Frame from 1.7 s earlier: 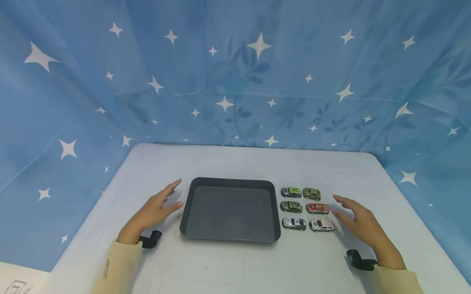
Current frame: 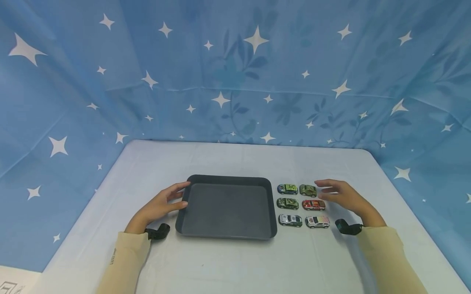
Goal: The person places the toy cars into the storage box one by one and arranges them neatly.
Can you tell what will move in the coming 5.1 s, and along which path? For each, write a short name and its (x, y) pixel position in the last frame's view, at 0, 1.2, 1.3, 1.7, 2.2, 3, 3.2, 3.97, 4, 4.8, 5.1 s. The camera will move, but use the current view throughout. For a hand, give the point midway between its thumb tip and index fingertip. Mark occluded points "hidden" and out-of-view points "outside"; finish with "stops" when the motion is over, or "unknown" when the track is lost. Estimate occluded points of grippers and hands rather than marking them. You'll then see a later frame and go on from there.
olive green camouflage toy car: (308, 190) (308, 190) (308, 190) (309, 189) (305, 187) (295, 188) (293, 188) (281, 191) (280, 191) (267, 193) (261, 192)
right hand: (320, 190) (314, 192) (314, 192) (314, 191) (310, 188) (301, 190) (299, 190) (286, 192) (286, 192) (272, 194) (267, 194)

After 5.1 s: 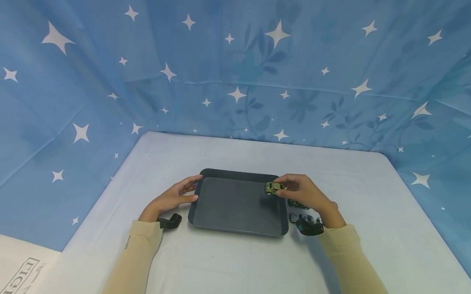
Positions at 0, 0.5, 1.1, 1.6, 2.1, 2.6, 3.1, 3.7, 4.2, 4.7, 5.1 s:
olive green camouflage toy car: (274, 188) (265, 186) (253, 184) (245, 184) (236, 184) (229, 184) (222, 184) (216, 184) (211, 184) stops
right hand: (279, 189) (269, 187) (259, 185) (250, 185) (240, 185) (232, 185) (226, 185) (220, 184) (214, 184) (213, 183) (223, 179)

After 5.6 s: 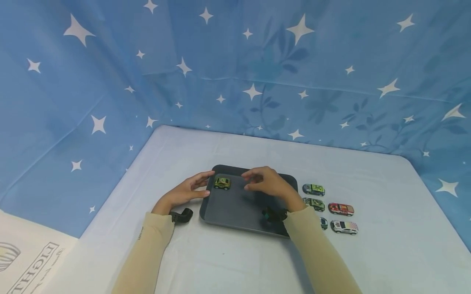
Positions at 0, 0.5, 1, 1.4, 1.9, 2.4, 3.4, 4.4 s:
right hand: (247, 183) (259, 186) (272, 186) (281, 188) (292, 192) (305, 197) (333, 203) (346, 208)

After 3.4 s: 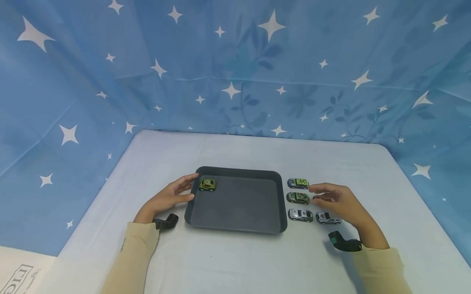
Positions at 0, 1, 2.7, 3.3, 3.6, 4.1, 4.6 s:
red toy car: (324, 201) (324, 201) (325, 198) (318, 199) (311, 198) (301, 198) (293, 199)
right hand: (315, 196) (329, 200) (329, 202) (319, 202) (314, 202) (305, 201) (295, 202)

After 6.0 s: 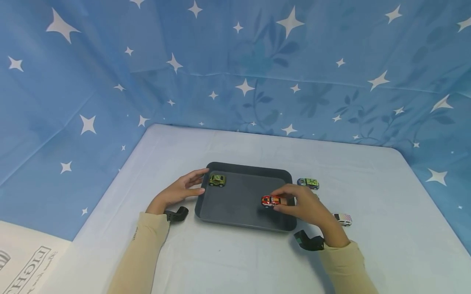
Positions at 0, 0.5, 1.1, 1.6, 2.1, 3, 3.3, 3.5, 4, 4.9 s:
red toy car: (274, 201) (266, 200) (254, 199) (245, 198) (237, 197) (228, 196) (224, 196) (222, 194) (220, 192) (216, 192)
right hand: (277, 204) (269, 203) (256, 201) (247, 201) (240, 200) (230, 198) (226, 196) (224, 195) (221, 194) (218, 194)

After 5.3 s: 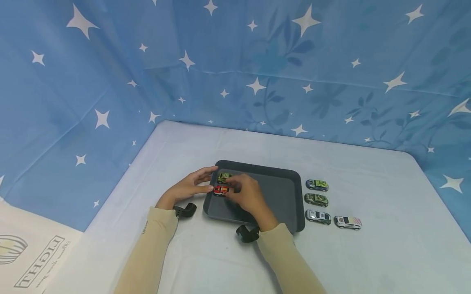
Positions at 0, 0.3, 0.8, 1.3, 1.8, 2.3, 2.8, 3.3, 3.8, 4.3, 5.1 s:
right hand: (230, 189) (229, 190) (233, 195) (243, 195) (255, 195) (268, 196) (279, 199) (289, 204) (301, 207) (315, 211) (334, 213)

